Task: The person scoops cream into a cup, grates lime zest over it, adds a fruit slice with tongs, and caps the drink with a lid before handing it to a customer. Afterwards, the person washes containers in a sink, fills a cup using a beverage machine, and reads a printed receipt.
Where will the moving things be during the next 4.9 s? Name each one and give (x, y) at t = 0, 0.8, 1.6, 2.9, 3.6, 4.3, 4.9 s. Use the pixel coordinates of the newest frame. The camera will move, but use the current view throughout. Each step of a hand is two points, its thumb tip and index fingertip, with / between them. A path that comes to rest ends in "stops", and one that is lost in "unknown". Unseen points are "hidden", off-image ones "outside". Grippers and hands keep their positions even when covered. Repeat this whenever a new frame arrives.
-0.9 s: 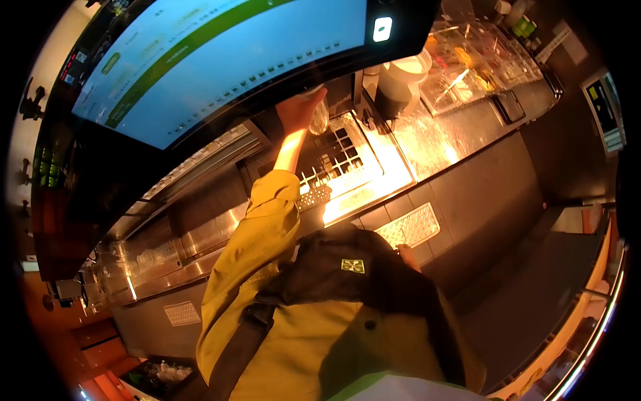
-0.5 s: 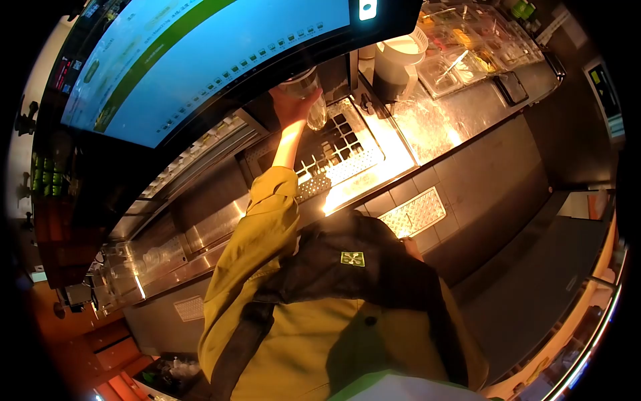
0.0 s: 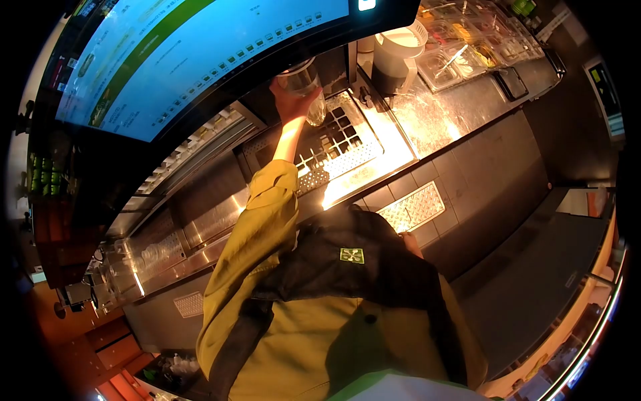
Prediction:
left hand: (319, 88)/(278, 74) (327, 98)/(293, 82) (227, 146)/(222, 142) (378, 208)/(370, 196) (348, 229)/(336, 222) (456, 205)/(449, 194) (555, 137)/(550, 131)
right hand: (401, 232)/(398, 232) (402, 233)/(397, 235) (393, 246)/(389, 248) (444, 253)/(445, 253) (405, 256)/(404, 257) (478, 240)/(475, 243) (555, 181)/(553, 180)

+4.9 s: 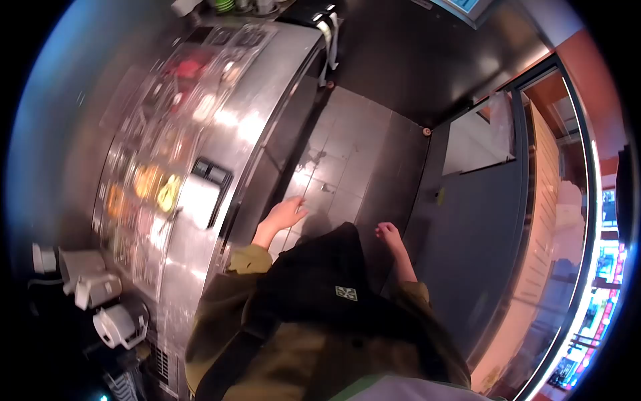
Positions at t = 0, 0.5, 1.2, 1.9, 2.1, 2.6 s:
strip of printed labels: (327, 42) (327, 42) (341, 37) (347, 26) (347, 24) (351, 10)
white and green label sticker: hidden hidden (351, 37) (354, 26) (353, 24) outside
left hand: (303, 214)/(299, 204) (345, 131)/(345, 147) (350, 32)/(347, 29) (362, 26)/(359, 23) (360, 24)/(358, 22) outside
right hand: (379, 225)/(376, 224) (360, 53)/(355, 54) (358, 37)/(354, 39) (365, 28)/(361, 30) (364, 26)/(361, 29) (357, 4)/(353, 6)

